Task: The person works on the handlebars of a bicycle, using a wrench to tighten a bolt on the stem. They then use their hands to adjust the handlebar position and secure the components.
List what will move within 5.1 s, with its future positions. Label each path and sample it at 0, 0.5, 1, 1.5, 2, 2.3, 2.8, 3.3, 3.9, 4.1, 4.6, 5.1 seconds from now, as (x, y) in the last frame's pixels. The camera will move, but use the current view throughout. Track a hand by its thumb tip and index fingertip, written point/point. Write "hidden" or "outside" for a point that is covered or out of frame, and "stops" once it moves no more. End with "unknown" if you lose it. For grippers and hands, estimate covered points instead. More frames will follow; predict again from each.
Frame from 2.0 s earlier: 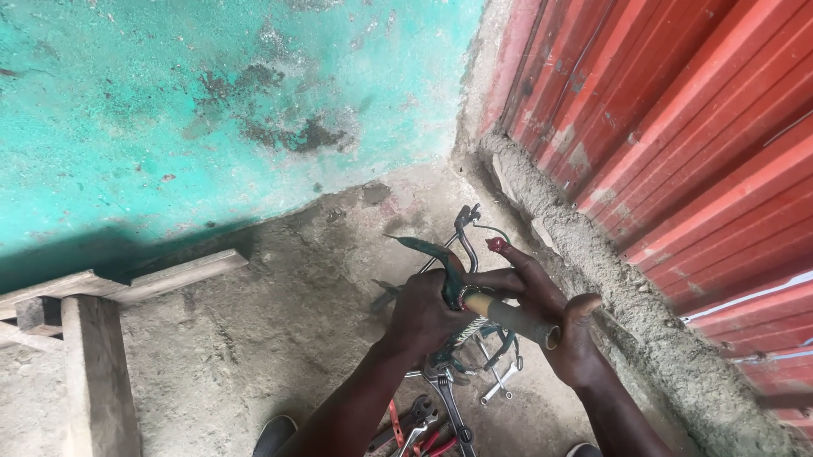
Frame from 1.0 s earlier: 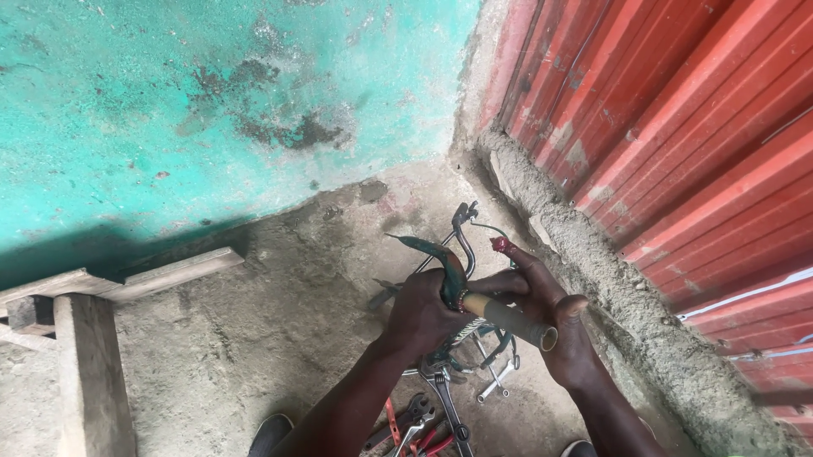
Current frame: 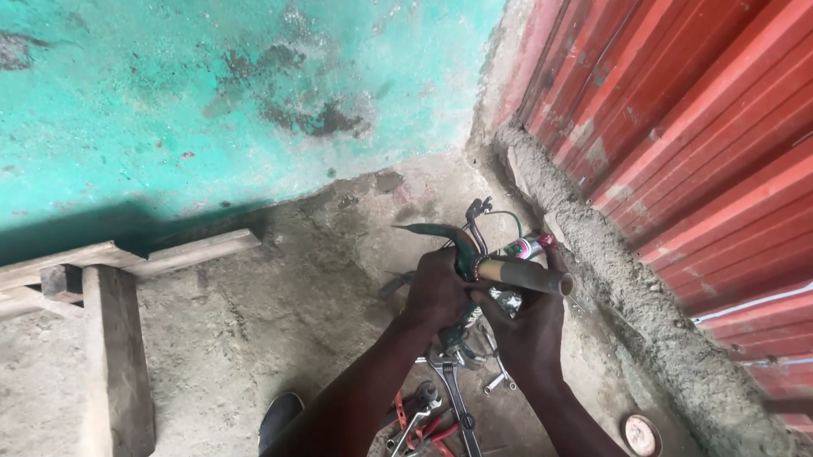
green bicycle fork: (469, 260) (470, 260) (468, 264) (469, 287) (469, 282) (468, 280) (471, 280) (470, 281) (459, 277) (461, 278) (462, 277) (470, 280)
left hand: (490, 282)/(473, 272) (483, 279)/(465, 277) (494, 289)/(468, 283) (488, 310)/(468, 301) (494, 306)/(470, 296) (489, 307)/(465, 295) (492, 308)/(470, 295) (499, 312)/(470, 293) (498, 295)/(480, 270) (499, 304)/(482, 281) (500, 302)/(480, 280) (494, 298)/(483, 278)
right hand: (473, 294)/(542, 236) (476, 287)/(533, 242) (474, 303)/(523, 242) (474, 334)/(495, 284) (474, 321)/(493, 278) (473, 312)/(495, 273) (475, 314)/(497, 267) (471, 316)/(493, 269) (469, 311)/(495, 268) (469, 311)/(493, 266) (470, 305)/(501, 256) (483, 289)/(531, 240)

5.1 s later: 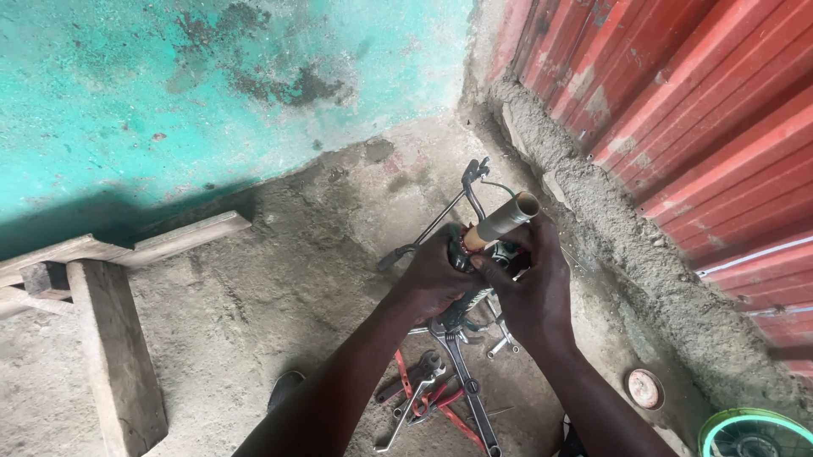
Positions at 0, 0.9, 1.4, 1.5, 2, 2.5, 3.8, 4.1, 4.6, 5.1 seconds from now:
left hand: (488, 269)/(475, 248) (490, 268)/(484, 260) (500, 285)/(493, 264) (502, 287)/(497, 269) (511, 290)/(497, 264) (508, 292)/(496, 265) (495, 257)/(480, 248) (503, 258)/(482, 250) (498, 267)/(480, 246) (497, 261)/(475, 247)
right hand: (475, 260)/(525, 204) (471, 258)/(515, 228) (462, 273)/(538, 197) (466, 269)/(543, 188) (466, 294)/(514, 191) (464, 291)/(512, 192) (504, 255)/(541, 205) (502, 254)/(551, 204) (504, 250)/(539, 209) (493, 250)/(576, 188)

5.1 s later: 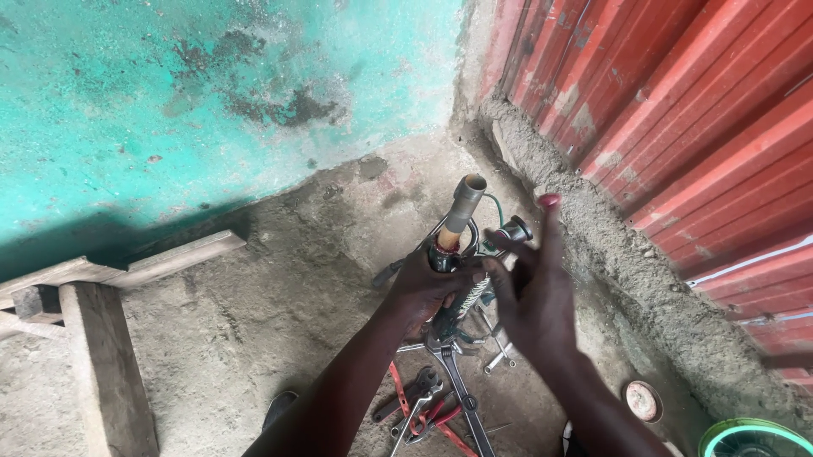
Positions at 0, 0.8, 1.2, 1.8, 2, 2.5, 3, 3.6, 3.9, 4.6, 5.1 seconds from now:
green bicycle fork: (443, 256) (440, 269) (401, 288) (382, 308) (376, 306) (361, 294) (373, 268) (357, 260) stops
green bicycle frame: (473, 296) (482, 285) (485, 288) (473, 292) (472, 291) (463, 292) (426, 296) (415, 290) stops
left hand: (488, 273)/(467, 260) (480, 290)/(459, 276) (423, 315)/(415, 314) (390, 333)/(387, 324) (383, 329)/(382, 322) (384, 294)/(374, 311) (409, 259)/(399, 274) (388, 252)/(382, 265) (386, 253)/(380, 265) (390, 255)/(385, 264) (395, 257)/(392, 265)
right hand: (484, 263)/(561, 201) (525, 223)/(574, 189) (548, 213)/(612, 192) (527, 218)/(583, 189) (529, 217)/(587, 189) (517, 223)/(583, 200) (440, 264)/(509, 217) (441, 287)/(444, 258) (443, 288)/(444, 258) (456, 275)/(451, 240) (437, 273)/(443, 234)

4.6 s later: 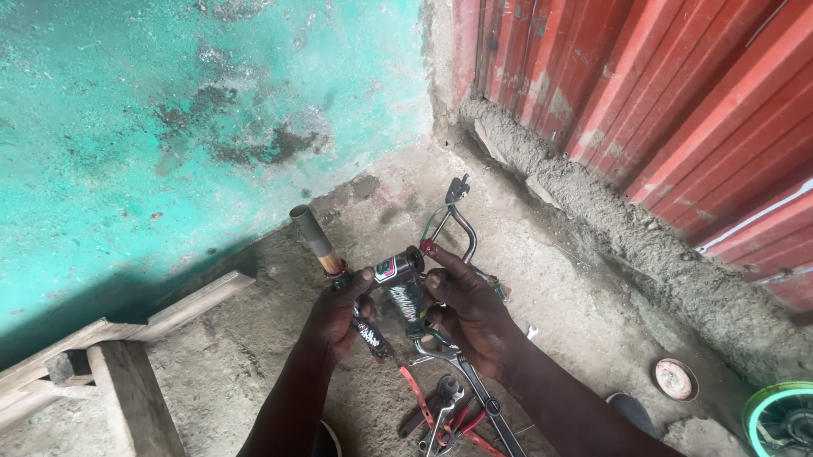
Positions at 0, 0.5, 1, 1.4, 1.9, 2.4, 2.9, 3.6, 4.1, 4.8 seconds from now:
right hand: (428, 282)/(422, 248) (410, 283)/(415, 243) (428, 281)/(416, 255) (438, 282)/(429, 255) (440, 288)/(430, 287) (437, 293)/(425, 267) (437, 276)/(425, 246) (468, 255)/(424, 244) (451, 279)/(430, 255) (447, 280)/(429, 247)

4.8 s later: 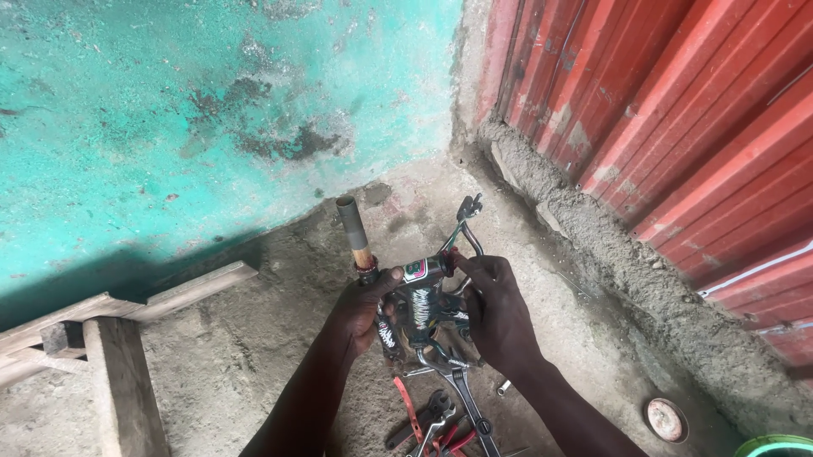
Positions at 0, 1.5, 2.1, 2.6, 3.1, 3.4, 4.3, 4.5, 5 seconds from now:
green bicycle fork: (367, 277) (372, 275) (374, 273) (375, 273) (374, 273) (391, 274) (413, 277) (411, 275) (376, 301)
green bicycle frame: (420, 307) (424, 308) (424, 307) (424, 308) (425, 308) (436, 309) (453, 311) (453, 311) (465, 308)
left hand: (403, 267)/(393, 281) (407, 269)/(399, 283) (410, 267)/(402, 280) (410, 267)/(402, 280) (412, 266)/(402, 280) (427, 269)/(417, 283) (459, 275)/(445, 289) (456, 281)/(442, 291) (402, 320)/(398, 313)
right hand: (469, 292)/(455, 258) (476, 282)/(464, 262) (480, 283)/(464, 262) (483, 279)/(462, 257) (484, 282)/(463, 271) (459, 280)/(491, 231) (466, 269)/(528, 218) (469, 267)/(520, 219) (494, 253)/(531, 206)

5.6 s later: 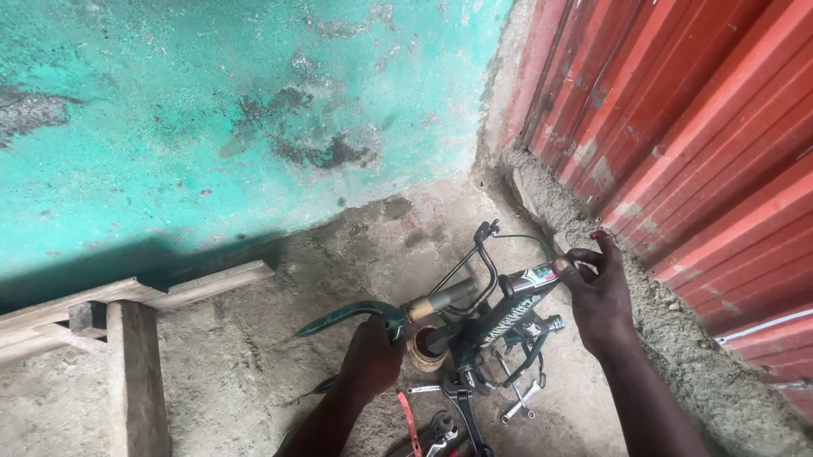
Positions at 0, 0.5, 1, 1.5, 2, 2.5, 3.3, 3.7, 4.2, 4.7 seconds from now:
green bicycle fork: (394, 320) (419, 328) (430, 321) (433, 313) (439, 311) (446, 306) (456, 303) (465, 302) (462, 296) (460, 291)
green bicycle frame: (503, 321) (509, 326) (491, 332) (480, 333) (483, 332) (482, 332) (489, 332) stops
left hand: (410, 328)/(398, 336) (432, 350)/(420, 341) (447, 338)/(429, 334) (443, 331)/(435, 322) (450, 329)/(442, 314) (477, 322)/(450, 320) (475, 314)/(462, 337) (479, 315)/(477, 335) (475, 314)/(462, 300) (474, 306)/(466, 314)
right hand: (559, 264)/(595, 232) (559, 267)/(597, 231) (528, 278)/(581, 237) (521, 282)/(574, 248) (521, 282)/(579, 249) (510, 288)/(568, 253) (532, 284)/(587, 254) (537, 280)/(589, 254) stops

